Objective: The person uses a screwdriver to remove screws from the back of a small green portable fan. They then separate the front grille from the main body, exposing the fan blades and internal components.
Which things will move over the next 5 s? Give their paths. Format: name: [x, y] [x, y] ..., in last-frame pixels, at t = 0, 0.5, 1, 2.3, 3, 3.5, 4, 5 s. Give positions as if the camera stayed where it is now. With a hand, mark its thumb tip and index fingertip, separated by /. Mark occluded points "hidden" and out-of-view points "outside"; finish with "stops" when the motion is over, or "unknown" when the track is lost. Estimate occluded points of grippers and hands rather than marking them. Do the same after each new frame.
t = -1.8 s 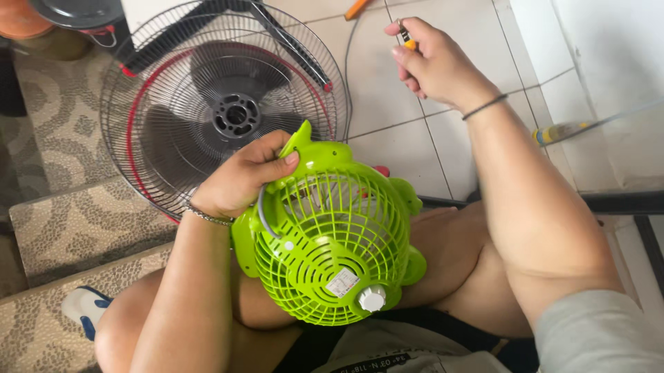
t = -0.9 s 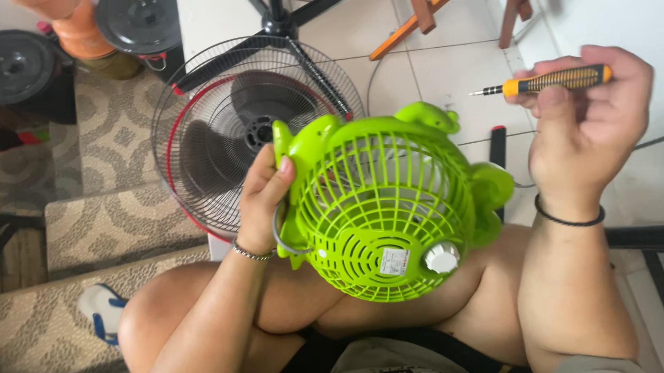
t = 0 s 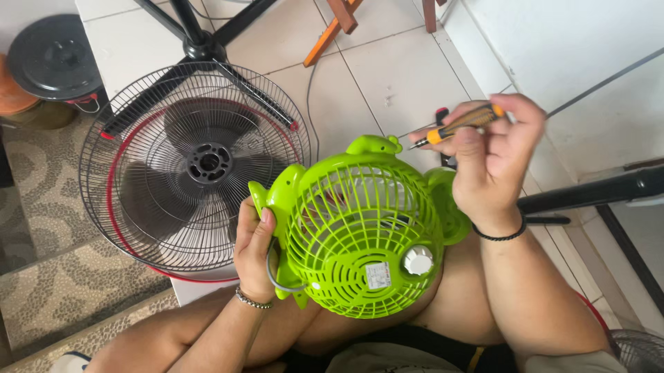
orange and black screwdriver: [459, 125] [441, 147] [444, 155] [403, 155] [409, 152] [410, 152] [406, 149] [404, 148]
right hand: [456, 125]/[488, 100] [444, 158]/[482, 139] [446, 165]/[488, 147] [396, 158]/[398, 143] [392, 166]/[401, 148] [400, 163]/[412, 142] [402, 151]/[415, 133] [407, 157]/[409, 137]

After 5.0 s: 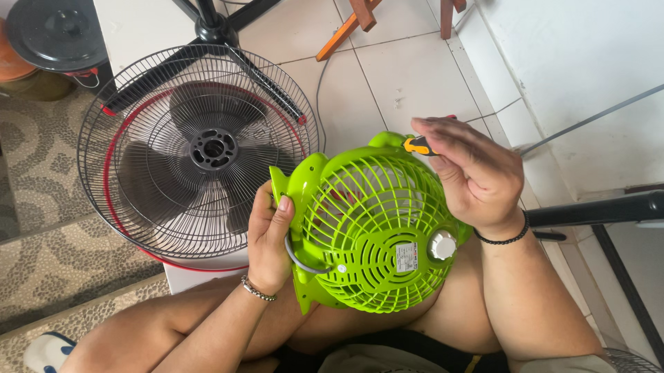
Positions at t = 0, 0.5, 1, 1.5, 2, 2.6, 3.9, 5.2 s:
orange and black screwdriver: [423, 146] [426, 149] [426, 144] [427, 144] [422, 146] [430, 141] [427, 139] [437, 139]
right hand: [424, 156]/[430, 136] [414, 158]/[429, 135] [420, 149]/[431, 130] [437, 151]/[436, 129] [424, 160]/[433, 133] [439, 147]/[443, 127] [429, 146]/[443, 123] [439, 138]/[456, 123]

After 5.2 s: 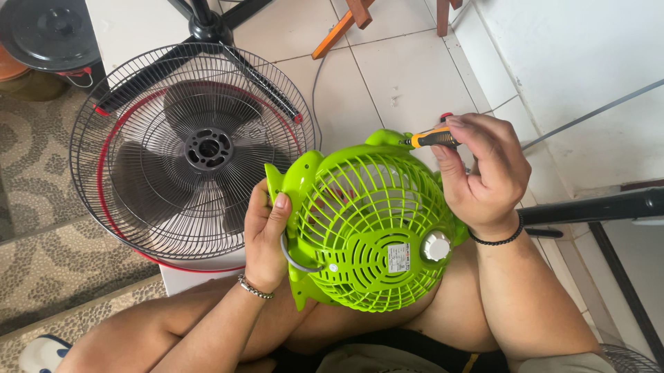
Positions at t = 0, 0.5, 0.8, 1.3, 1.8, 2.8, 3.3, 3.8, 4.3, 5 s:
right hand: [436, 136]/[453, 122] [416, 150]/[429, 128] [424, 153]/[441, 126] [422, 144]/[444, 123] [454, 140]/[471, 119] [438, 142]/[447, 128] [433, 152]/[443, 129] [427, 146]/[443, 129] [435, 143]/[438, 129] [434, 140]/[441, 127]

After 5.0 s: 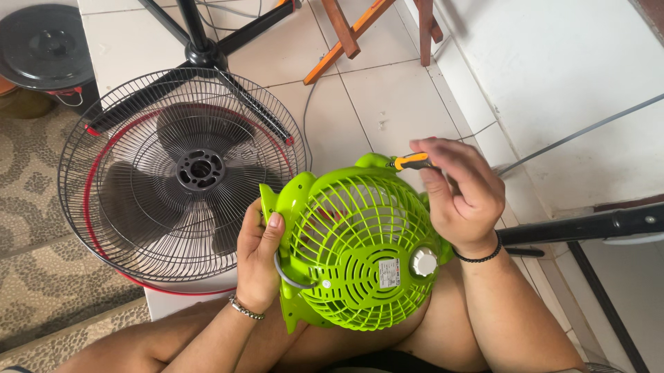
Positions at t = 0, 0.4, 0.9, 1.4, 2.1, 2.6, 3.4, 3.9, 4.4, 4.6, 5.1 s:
small green frog-shaped fan: [359, 245] [359, 245] [359, 244] [359, 244] [359, 245] [360, 244] [361, 245] [361, 245] [359, 245] [355, 243] [318, 210]
orange and black screwdriver: [417, 162] [418, 161] [424, 157] [426, 158] [425, 159] [425, 158] [415, 166] [418, 163] [431, 158] [472, 156] [447, 203]
left hand: [276, 216]/[283, 198] [276, 217]/[283, 198] [276, 216]/[282, 197] [276, 217]/[282, 197] [276, 217]/[282, 197] [277, 216]/[282, 196] [277, 217]/[282, 195] [278, 217]/[283, 197] [274, 217]/[281, 196] [269, 216]/[278, 198] [210, 205]/[222, 183]
right hand: [419, 164]/[425, 151] [420, 163]/[424, 150] [423, 160]/[443, 140] [426, 161]/[444, 142] [426, 162]/[442, 143] [427, 160]/[441, 142] [419, 177]/[427, 161] [414, 164]/[432, 148] [449, 157]/[456, 136] [498, 151]/[509, 128] [466, 169]/[430, 169]

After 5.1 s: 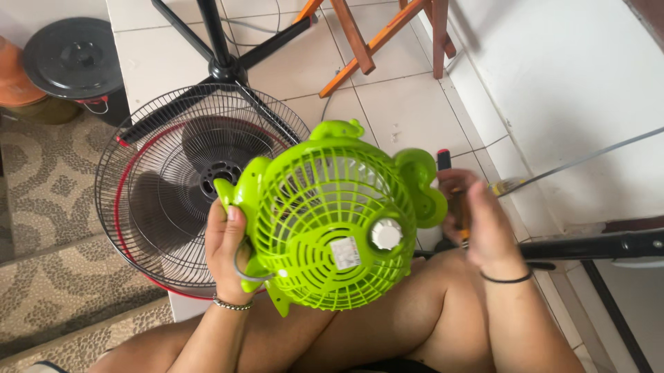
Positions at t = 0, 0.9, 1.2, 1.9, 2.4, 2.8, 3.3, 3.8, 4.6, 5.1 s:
small green frog-shaped fan: [334, 218] [344, 202] [353, 202] [362, 177] [350, 175] [360, 173] [391, 183] [388, 230] [413, 250] [411, 258]
left hand: [232, 210]/[244, 189] [251, 203]/[261, 186] [258, 198]/[264, 186] [218, 138]/[250, 121] [248, 135]/[274, 106] [247, 135]/[273, 102] [309, 142]/[303, 116] [318, 174]/[320, 144] [310, 196]/[321, 174] [305, 208]/[316, 190]
right hand: [480, 183]/[444, 182] [423, 182]/[410, 166] [435, 186]/[427, 160] [416, 188]/[439, 171] [390, 214]/[400, 198] [398, 212]/[410, 194] [449, 176]/[479, 160] [488, 187]/[481, 156] [524, 223]/[517, 181] [515, 228]/[505, 181]

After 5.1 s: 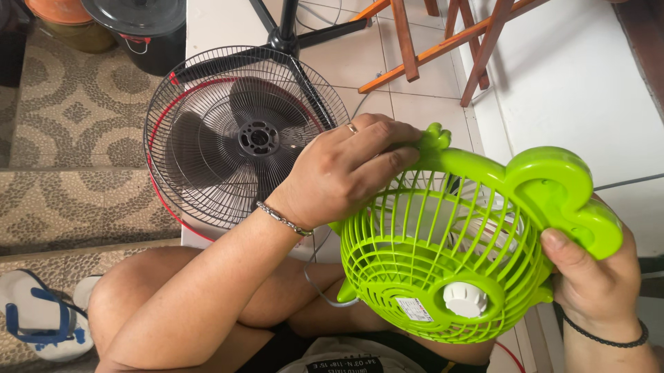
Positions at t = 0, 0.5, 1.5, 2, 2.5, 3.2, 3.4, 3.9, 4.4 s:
small green frog-shaped fan: [462, 236] [473, 212] [453, 167] [438, 182] [518, 152] [384, 211] [392, 208] [396, 200] [379, 218]
left hand: [388, 165]/[411, 149] [332, 98]/[352, 81] [311, 107]/[345, 78] [314, 110]/[352, 81] [301, 127]/[306, 123] [377, 121]/[376, 124] [404, 131]/[407, 129] [417, 139]/[411, 140] [431, 124]/[419, 126]
right hand: [554, 233]/[548, 196] [555, 236]/[564, 213] [470, 233]/[491, 218] [466, 225]/[507, 205] [560, 195]/[580, 183] [426, 234]/[429, 222] [432, 234]/[434, 220] [438, 224]/[444, 211] [441, 234]/[436, 231]

